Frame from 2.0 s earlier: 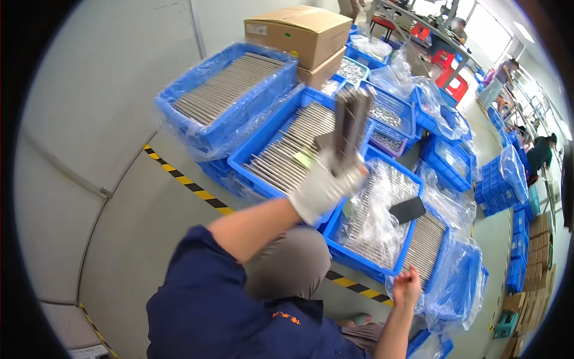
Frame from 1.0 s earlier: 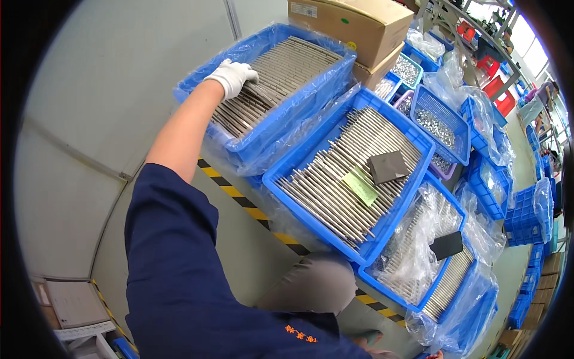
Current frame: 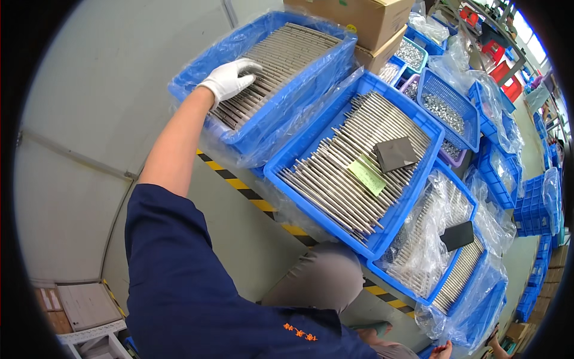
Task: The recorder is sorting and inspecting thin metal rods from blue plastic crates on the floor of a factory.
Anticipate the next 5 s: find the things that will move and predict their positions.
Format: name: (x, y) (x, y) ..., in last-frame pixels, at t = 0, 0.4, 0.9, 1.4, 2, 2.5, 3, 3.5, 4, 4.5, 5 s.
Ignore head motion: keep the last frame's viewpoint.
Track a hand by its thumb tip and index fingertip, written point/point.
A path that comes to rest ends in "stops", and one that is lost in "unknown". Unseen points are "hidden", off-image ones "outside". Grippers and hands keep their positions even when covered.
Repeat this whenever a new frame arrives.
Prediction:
bunch of thin metal rods: hidden hidden hidden hidden hidden hidden (436, 283) (432, 287) (460, 285) (465, 290) (460, 290)
left hand: (253, 76)/(260, 67) (265, 76)/(263, 72) (223, 49)/(219, 63) (163, 45)/(163, 44) (477, 297)/(486, 289) (430, 283)/(442, 269) (426, 284)/(431, 270) (428, 280)/(426, 276) (447, 288)/(444, 287) (445, 302)/(441, 304) (445, 304)/(441, 304)
right hand: (450, 340)/(444, 343) (442, 345)/(443, 340) (447, 343)/(444, 342) (444, 329)/(443, 329) (436, 341)/(437, 335) outside/(440, 358) (437, 350)/(438, 346) (437, 345)/(441, 337) (436, 332)/(443, 321) (483, 318)/(485, 309) (478, 314)/(484, 307)

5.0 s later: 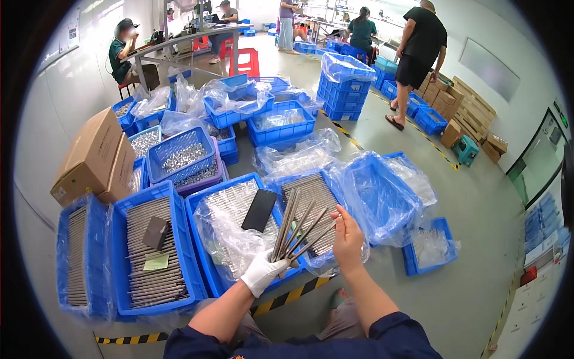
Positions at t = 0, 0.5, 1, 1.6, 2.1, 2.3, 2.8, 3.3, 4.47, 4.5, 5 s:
bunch of thin metal rods: (289, 237) (288, 235) (279, 235) (259, 228) (278, 241) (276, 240) (273, 237) (273, 238) (281, 246) (281, 246) (276, 253)
left hand: (291, 259)/(294, 260) (287, 262)/(291, 259) (282, 258)/(285, 256) (264, 248)/(270, 245) (284, 265)/(283, 262) (284, 265)/(282, 262) (283, 260)/(287, 256) (281, 259)/(286, 257) (287, 268)/(288, 265) (286, 267)/(288, 265) (284, 263)/(286, 265)
right hand: (337, 219)/(337, 207) (304, 253)/(300, 247) (301, 246)/(297, 245) (285, 321)/(285, 320) (347, 225)/(339, 224) (342, 231)/(337, 227) (290, 259)/(288, 253) (303, 246)/(301, 246) (336, 228)/(330, 225) (335, 229)/(330, 226) (297, 256)/(295, 249)

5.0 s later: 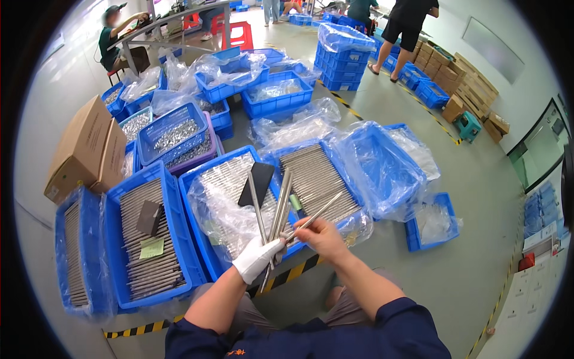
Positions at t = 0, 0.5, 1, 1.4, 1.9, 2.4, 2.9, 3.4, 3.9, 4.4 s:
bunch of thin metal rods: (274, 229) (266, 221) (258, 215) (278, 233) (277, 232) (274, 226) (269, 223) (260, 220) (288, 240) (285, 240)
left hand: (283, 240)/(286, 242) (283, 240)/(288, 231) (274, 233)/(276, 221) (289, 243)/(294, 244) (289, 245)/(289, 235) (288, 238)/(292, 233) (286, 230)/(288, 226) (275, 230)/(278, 219) (295, 257)/(302, 252) (291, 253)/(298, 248)
right hand: (298, 232)/(295, 225) (299, 235)/(295, 240) (276, 303)/(275, 304) (330, 199)/(326, 199) (335, 201)/(328, 199) (296, 234)/(293, 227) (303, 229)/(299, 231) (285, 301)/(283, 300) (354, 200)/(345, 197) (337, 208)/(335, 202)

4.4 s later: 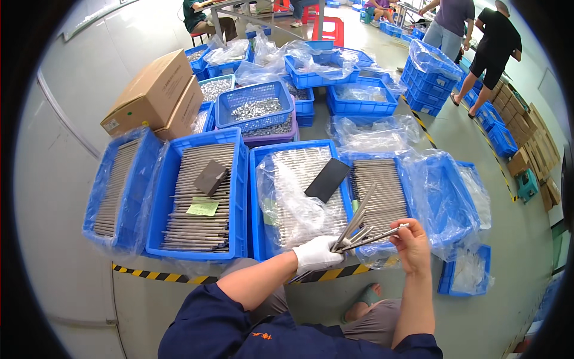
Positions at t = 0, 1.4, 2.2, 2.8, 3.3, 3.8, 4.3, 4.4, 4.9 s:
bunch of thin metal rods: (343, 242) (321, 224) (331, 240) (347, 260) (349, 258) (333, 263) (331, 238) (329, 239) (315, 214)
left hand: (343, 257)/(350, 255) (335, 229)/(337, 217) (333, 260)/(343, 254) (341, 279)/(351, 276) (340, 276)/(350, 274) (346, 272)/(348, 266) (350, 232)/(352, 228) (348, 231)/(351, 230) (319, 196)/(321, 194)
right hand: (401, 228)/(400, 221) (328, 264)/(320, 265) (373, 234)/(367, 227) (387, 229)/(386, 216) (393, 231)/(387, 224) (353, 246)/(348, 241) (361, 238)/(350, 243) (354, 242)/(343, 248) (343, 284)/(343, 282)

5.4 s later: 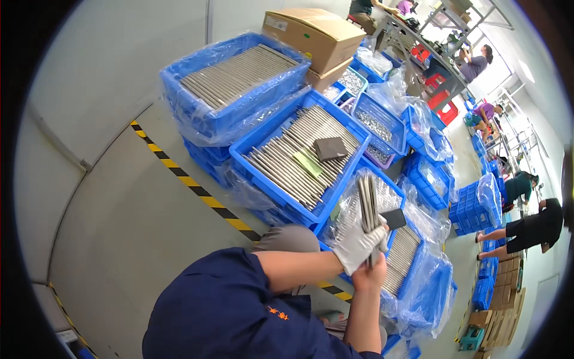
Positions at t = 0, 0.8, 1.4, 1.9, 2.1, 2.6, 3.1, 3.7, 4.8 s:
bunch of thin metal rods: (370, 218) (236, 73) (237, 78) hidden hidden hidden hidden hidden hidden
left hand: (386, 229)/(384, 227) (226, 67)/(232, 67) (222, 75)/(247, 72) (244, 71)/(251, 71) (251, 71)/(257, 71) (233, 50)/(221, 56) (240, 34)/(236, 30) (408, 264)/(411, 256) (379, 262)/(379, 257)
right hand: (380, 250)/(371, 237) (410, 336)/(407, 334) (406, 336)/(401, 336) (407, 333)/(402, 332) (409, 330)/(403, 327) (406, 338)/(402, 341) (411, 322)/(408, 322) (425, 329)/(422, 327) (420, 327)/(416, 326)

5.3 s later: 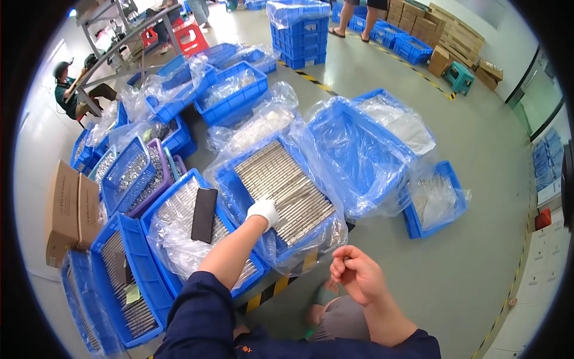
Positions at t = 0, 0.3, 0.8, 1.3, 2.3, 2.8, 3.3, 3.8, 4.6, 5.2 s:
bunch of thin metal rods: (285, 197) (254, 207) (216, 256) (217, 256) (223, 264) (216, 259) (210, 259) (188, 251) (215, 263) (208, 257)
left hand: (273, 211)/(271, 208) (255, 236)/(257, 234) (224, 292)/(230, 286) (227, 290)/(232, 276) (230, 298)/(237, 287) (229, 293)/(235, 281) (225, 288)/(232, 277) (201, 274)/(208, 266) (229, 291)/(230, 286) (221, 284)/(225, 279)
right hand: (346, 262)/(336, 254) (317, 257)/(310, 240) (289, 219)/(280, 207) (276, 226)/(269, 212) (258, 274)/(252, 262) (239, 273)/(237, 268) (246, 286)/(244, 282) (251, 339)/(252, 335) (273, 249)/(270, 242) (233, 272)/(233, 265)

